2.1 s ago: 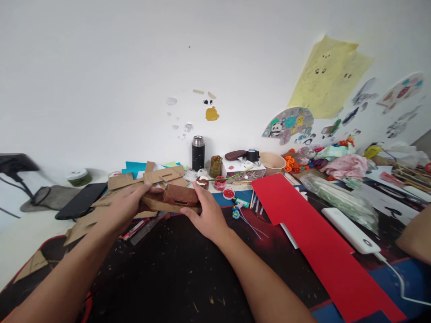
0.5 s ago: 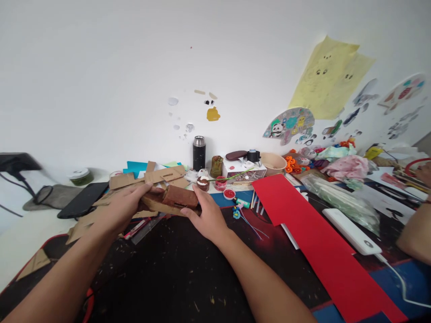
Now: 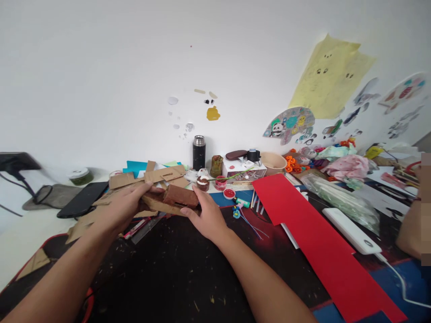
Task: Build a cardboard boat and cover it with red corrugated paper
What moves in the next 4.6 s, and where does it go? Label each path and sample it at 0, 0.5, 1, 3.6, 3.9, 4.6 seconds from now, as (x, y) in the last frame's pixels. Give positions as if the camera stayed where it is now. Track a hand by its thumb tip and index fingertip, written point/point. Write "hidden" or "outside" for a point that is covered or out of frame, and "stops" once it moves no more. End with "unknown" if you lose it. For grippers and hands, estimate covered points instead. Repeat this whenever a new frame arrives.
cardboard boat with brown canopy: (173, 199) (174, 196) (174, 197) (175, 207) (174, 209) (172, 217)
left hand: (158, 180)/(163, 189) (157, 177)/(161, 190) (157, 177)/(161, 189) (154, 213)/(161, 210) (151, 216)/(157, 215) (162, 199)/(166, 197)
right hand: (180, 209)/(189, 183) (182, 206)/(192, 181) (181, 207)/(191, 181) (202, 189)/(197, 189) (200, 190)/(195, 191) (199, 192)/(194, 200)

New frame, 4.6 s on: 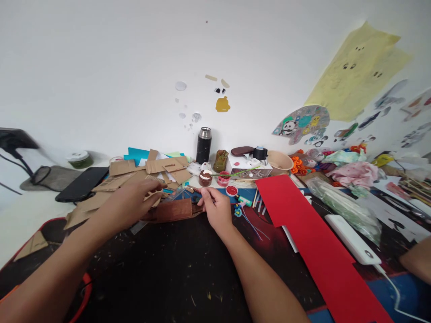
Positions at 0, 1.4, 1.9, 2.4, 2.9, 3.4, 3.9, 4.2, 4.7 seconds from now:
cardboard boat with brown canopy: (173, 212) (183, 207) (172, 211) (174, 210) (165, 187) (189, 202) (191, 220) (191, 221) (177, 181)
left hand: (163, 192)/(167, 190) (181, 210)/(188, 199) (157, 208)/(165, 193) (164, 220)/(170, 211) (162, 196)/(156, 189) (190, 213)/(185, 201) (177, 184)/(180, 184) (178, 187)/(180, 189) (156, 168)/(151, 170)
right hand: (202, 188)/(196, 195) (186, 216)/(187, 196) (186, 216)/(186, 195) (186, 214)/(186, 196) (201, 190)/(199, 184) (201, 188)/(195, 192) (192, 192)/(181, 201) (190, 193)/(178, 205) (217, 176)/(201, 192)

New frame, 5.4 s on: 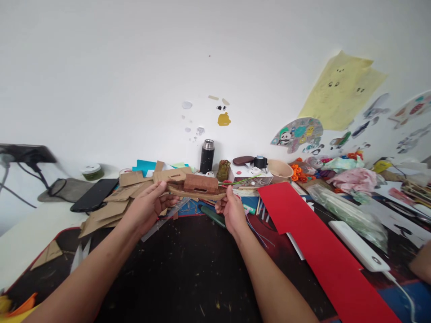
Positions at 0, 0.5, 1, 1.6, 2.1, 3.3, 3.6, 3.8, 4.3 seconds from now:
cardboard boat with brown canopy: (199, 187) (194, 186) (197, 187) (197, 186) (196, 187) (186, 191) (186, 191) (182, 190) (172, 193)
left hand: (171, 181)/(173, 181) (164, 180)/(167, 179) (162, 183)/(171, 179) (163, 183)/(171, 180) (165, 182)/(168, 179) (172, 183)/(173, 182) (172, 185)/(174, 183) (168, 182)/(171, 180) (152, 175)/(166, 177)
right hand: (229, 185)/(221, 197) (234, 184)/(219, 196) (232, 182)/(222, 195) (232, 181)/(223, 195) (228, 182)/(220, 197) (218, 189)/(211, 202) (219, 190)/(210, 198) (215, 192)/(207, 206) (202, 201)/(192, 207)

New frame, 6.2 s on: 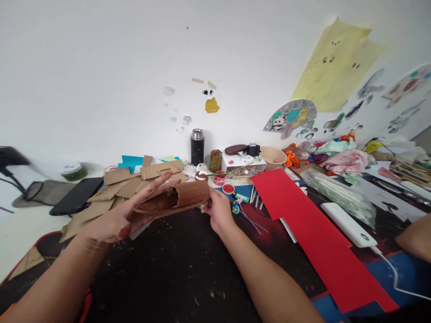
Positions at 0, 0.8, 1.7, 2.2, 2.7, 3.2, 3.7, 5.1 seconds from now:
cardboard boat with brown canopy: (181, 199) (165, 190) (172, 198) (171, 196) (166, 193) (166, 194) (170, 196) (172, 198)
right hand: (204, 181)/(205, 193) (190, 193)/(183, 200) (181, 206)/(182, 201) (181, 205)/(181, 199) (184, 199)/(184, 205) (183, 200)/(184, 206) (176, 208)/(181, 210) (178, 211)/(183, 211)

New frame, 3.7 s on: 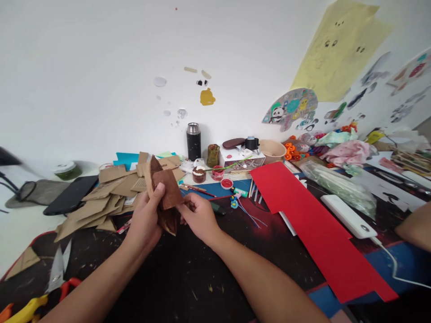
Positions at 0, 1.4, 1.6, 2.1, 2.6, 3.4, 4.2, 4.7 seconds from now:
cardboard boat with brown canopy: (165, 193) (167, 194) (167, 194) (162, 190) (165, 189) (174, 189) (164, 190) (164, 185)
left hand: (166, 183)/(167, 184) (168, 185)/(168, 186) (170, 185)/(168, 186) (169, 184)/(164, 184) (173, 189)/(166, 182) (189, 199)/(180, 183) unknown
right hand: (172, 204)/(178, 206) (175, 207)/(180, 208) (172, 207)/(181, 207) (172, 204)/(171, 200) (173, 203)/(169, 201) (189, 185)/(188, 197) (184, 189)/(186, 206) (187, 187)/(182, 187)

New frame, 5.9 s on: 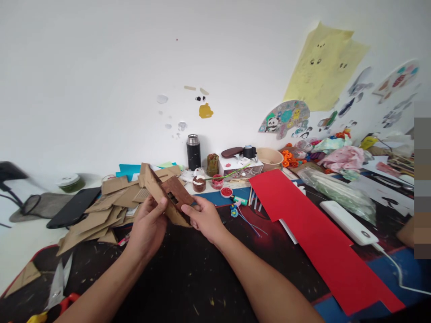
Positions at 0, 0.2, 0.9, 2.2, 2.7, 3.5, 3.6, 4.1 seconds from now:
cardboard boat with brown canopy: (171, 196) (171, 196) (164, 193) (178, 206) (174, 212) (183, 207) (183, 204) (182, 211)
left hand: (169, 195)/(166, 188) (169, 195)/(167, 187) (165, 192)/(164, 185) (181, 203)/(180, 191) (174, 195)/(184, 201) (170, 191)/(184, 198) (167, 193)/(175, 196) (176, 197)/(178, 201)

